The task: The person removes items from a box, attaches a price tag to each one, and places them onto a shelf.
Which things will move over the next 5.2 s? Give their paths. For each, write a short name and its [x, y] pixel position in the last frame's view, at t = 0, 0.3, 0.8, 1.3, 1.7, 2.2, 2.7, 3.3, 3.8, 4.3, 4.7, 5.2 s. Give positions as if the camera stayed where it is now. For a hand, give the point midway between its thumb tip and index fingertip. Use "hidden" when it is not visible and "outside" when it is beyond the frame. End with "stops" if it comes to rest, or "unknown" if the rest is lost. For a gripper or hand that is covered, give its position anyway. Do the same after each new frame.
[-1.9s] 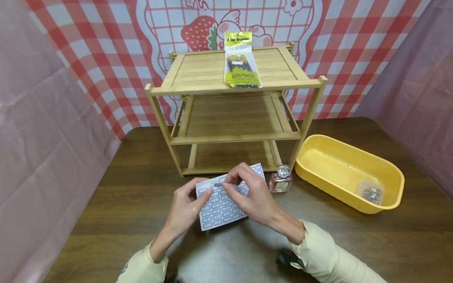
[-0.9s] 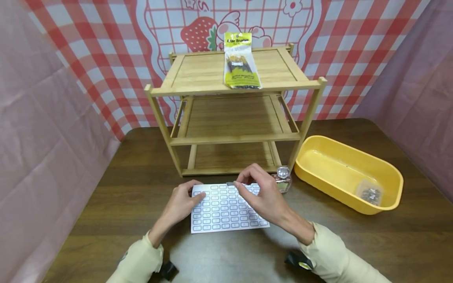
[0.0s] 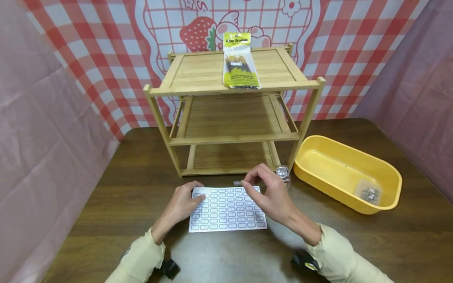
small price sticker: [239, 183] [239, 184] [241, 185] [241, 186] [245, 187] [256, 187] [265, 189] [270, 190] [275, 189] [278, 187] stops
left hand: [209, 192] [209, 191] [228, 186] [240, 187] [244, 187] [256, 187] [265, 189] [269, 189] [275, 188] [277, 186] stops
right hand: [248, 184] [250, 184] [251, 185] [251, 187] [256, 186] [266, 187] [275, 187] [279, 187] [286, 188] [288, 186] stops

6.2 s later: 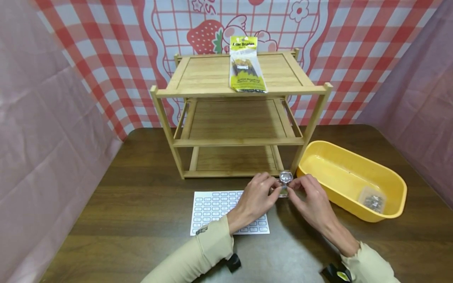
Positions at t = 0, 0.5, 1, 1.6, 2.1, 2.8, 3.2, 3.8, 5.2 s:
left hand: [283, 187] [284, 188] [283, 188] [283, 189] [282, 188] [279, 187] [281, 182] [281, 183] [277, 180]

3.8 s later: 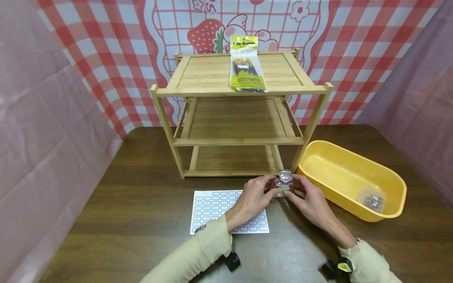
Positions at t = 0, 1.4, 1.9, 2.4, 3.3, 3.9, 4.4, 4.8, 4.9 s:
small price sticker: [284, 186] [281, 181] [275, 171] [272, 164] [270, 158] [266, 154] [264, 151] [262, 147] [261, 145]
glass perfume bottle: [284, 186] [279, 186] [272, 175] [270, 168] [268, 161] [265, 157] [263, 154] [261, 150] [260, 148]
left hand: [281, 183] [277, 179] [247, 164] [203, 152] [173, 143] [172, 138] [175, 136] stops
right hand: [290, 185] [288, 185] [283, 175] [280, 168] [279, 161] [276, 157] [274, 155] [272, 151] [271, 148]

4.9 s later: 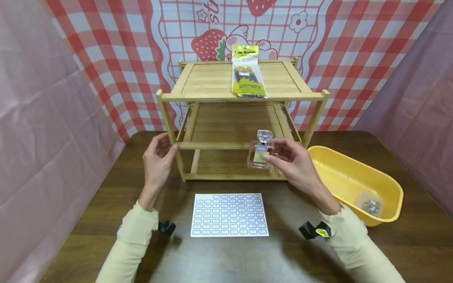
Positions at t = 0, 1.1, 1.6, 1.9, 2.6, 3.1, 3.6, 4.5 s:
small price sticker: [261, 149] [252, 129] [246, 126] [244, 125] [241, 122] stops
glass perfume bottle: [260, 152] [251, 132] [245, 129] [244, 128] [242, 126] stops
right hand: [270, 152] [260, 132] [254, 128] [252, 126] [249, 125] [249, 124] [250, 124] [266, 126]

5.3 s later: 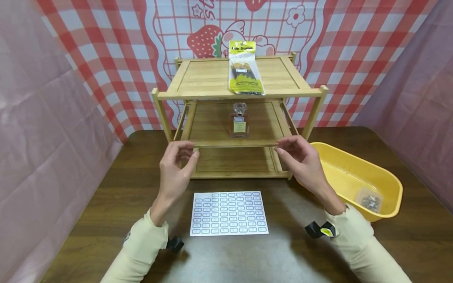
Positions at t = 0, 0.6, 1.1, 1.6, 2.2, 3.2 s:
left hand: [201, 150] [245, 165] [269, 170] [283, 171] [292, 172] [302, 173]
right hand: [283, 148] [301, 159] [318, 163] [332, 165] [349, 167] [360, 174]

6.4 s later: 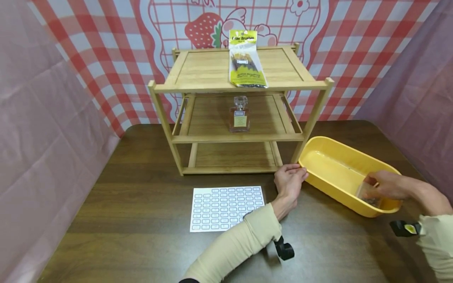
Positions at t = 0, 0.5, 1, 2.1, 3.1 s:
small clear box of metal pins: hidden [368, 194] [367, 193] [360, 177] [321, 192]
left hand: [307, 167] [307, 167] [307, 167] [307, 170] [277, 175]

